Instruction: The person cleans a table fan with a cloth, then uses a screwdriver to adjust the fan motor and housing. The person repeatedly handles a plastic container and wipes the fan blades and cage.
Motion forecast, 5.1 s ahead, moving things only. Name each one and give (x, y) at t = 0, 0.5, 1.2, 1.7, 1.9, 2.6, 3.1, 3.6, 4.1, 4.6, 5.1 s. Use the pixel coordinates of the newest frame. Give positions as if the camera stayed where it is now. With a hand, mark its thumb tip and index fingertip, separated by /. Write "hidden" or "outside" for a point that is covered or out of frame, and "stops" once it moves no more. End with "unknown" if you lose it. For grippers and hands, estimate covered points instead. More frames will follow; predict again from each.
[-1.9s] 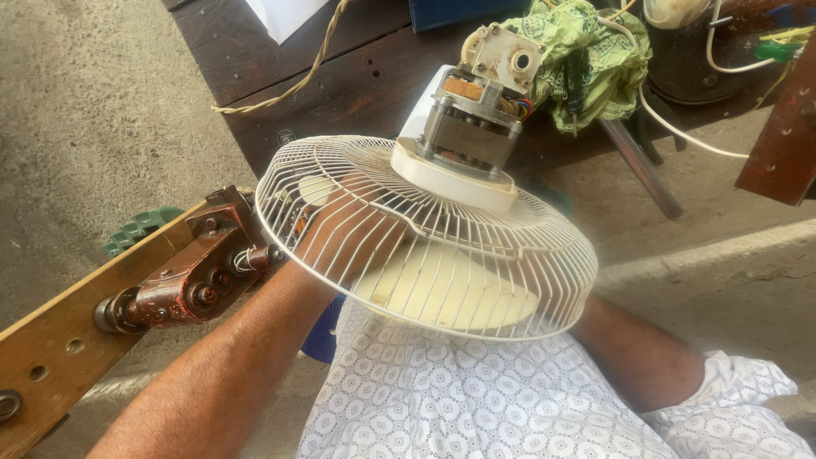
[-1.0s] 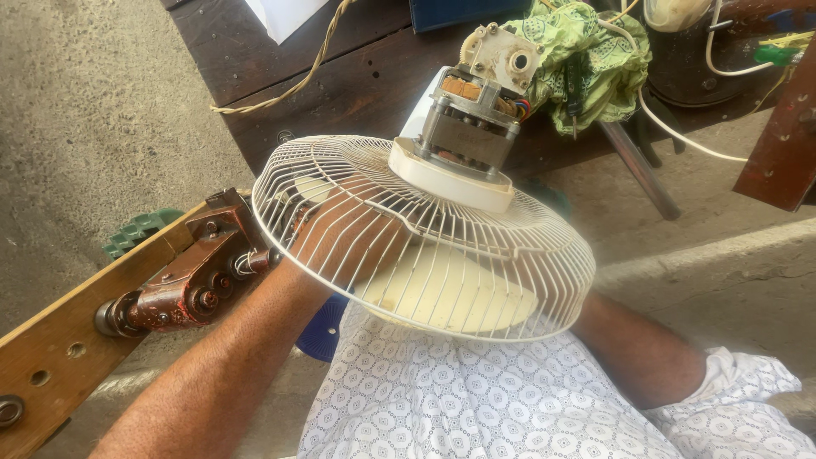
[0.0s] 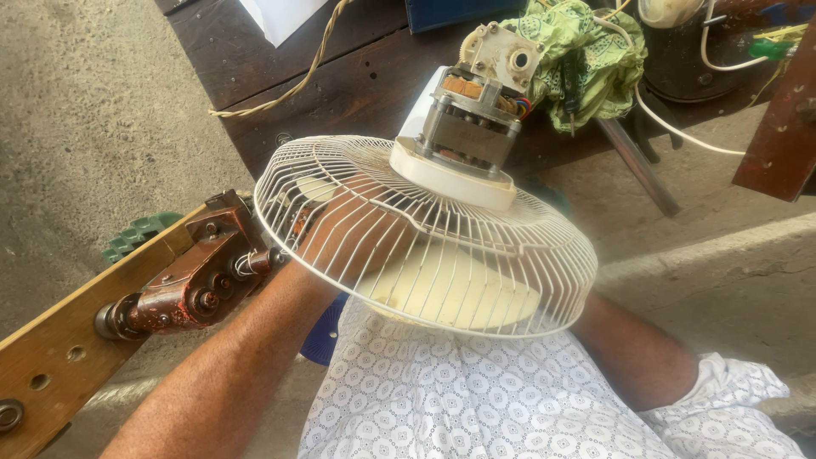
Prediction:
white table fan with wire cage and exposed motor: (435, 210) (436, 212) (432, 210) (423, 204) (421, 207) (425, 211) (430, 208) (429, 211) (418, 220) (399, 235) (388, 233)
green patterned cloth: (580, 62) (580, 62) (580, 62) (580, 62) (580, 62) (580, 62) (568, 39) (565, 7) outside stops
green-handled screwdriver: hidden hidden hidden hidden hidden hidden hidden hidden hidden (551, 85) (723, 219)
left hand: (394, 216)/(394, 202) (413, 247)/(411, 232) (412, 262)/(408, 240) (395, 274)/(392, 227) (395, 272)/(383, 221) (401, 274)/(398, 223) (405, 276)/(399, 225) (408, 278)/(400, 223) (395, 296)/(379, 235) (382, 302)/(368, 242) (375, 297)/(364, 238)
right hand: (451, 253)/(454, 218) (451, 251)/(454, 215) (524, 266)/(520, 234) (560, 154)/(564, 150) (615, 158)/(617, 153) (588, 83)/(609, 65) (633, 20)/(658, 8) (561, 81)/(565, 61) (549, 77)/(554, 82) (543, 104)/(553, 84) (632, 269)/(696, 226)

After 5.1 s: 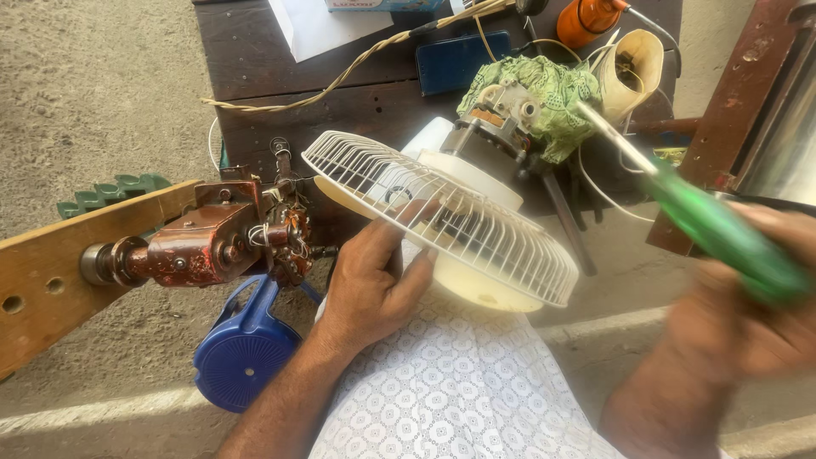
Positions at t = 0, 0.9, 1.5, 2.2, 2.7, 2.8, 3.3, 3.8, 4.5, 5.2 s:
white table fan with wire cage and exposed motor: (453, 199) (426, 191) (420, 184) (416, 183) (422, 181) (417, 183) (417, 182) (422, 182) (427, 177) (427, 174)
green-handled screwdriver: (701, 217) (492, 323) (500, 336) (640, 308) (672, 359) (654, 342) (614, 305) (612, 335) (507, 322) (491, 308)
left hand: (425, 253)/(427, 200) (415, 254)/(424, 209) (428, 271)/(445, 202) (422, 270)/(440, 203) (424, 272)/(440, 202) (422, 270)/(437, 198) (422, 269)/(437, 198) (425, 272)/(440, 196) (426, 264)/(440, 182) (434, 253)/(451, 207)
right hand: (639, 250)/(679, 225) (481, 380)/(541, 351) (495, 358)/(569, 338) (662, 368)/(705, 362) (749, 396)/(728, 374) (765, 408)/(729, 379) (679, 320)/(669, 306) (597, 348)/(628, 291) (529, 387)/(556, 341) (489, 356)/(541, 321)

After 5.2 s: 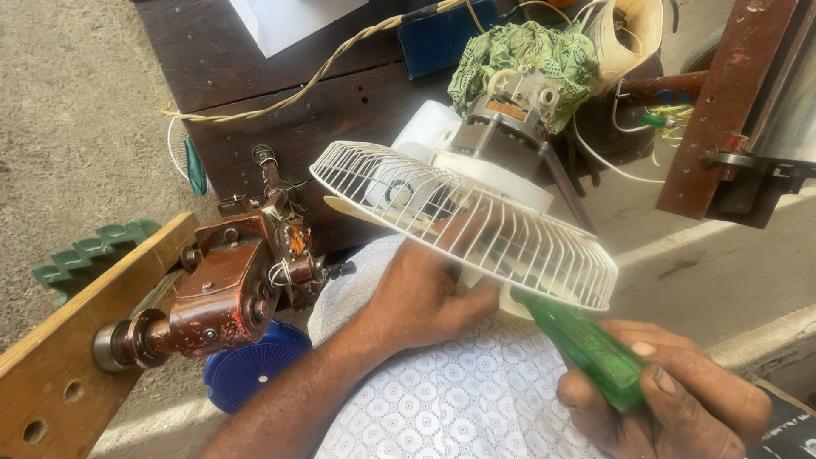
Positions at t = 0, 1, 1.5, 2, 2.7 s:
white table fan with wire cage and exposed motor: (477, 198) (475, 193) (475, 193) (483, 198) (514, 205)
green-handled screwdriver: (571, 337) (577, 334) (576, 333) (636, 384) (553, 144)
left hand: (496, 281)/(507, 231) (502, 284)/(511, 260) (501, 285)/(507, 263) (493, 279)/(503, 225) (480, 261)/(484, 223)
right hand: (575, 383)/(637, 352) (664, 368)/(630, 340) (593, 367)/(634, 327) (621, 353)/(669, 337) (557, 161)/(572, 164)

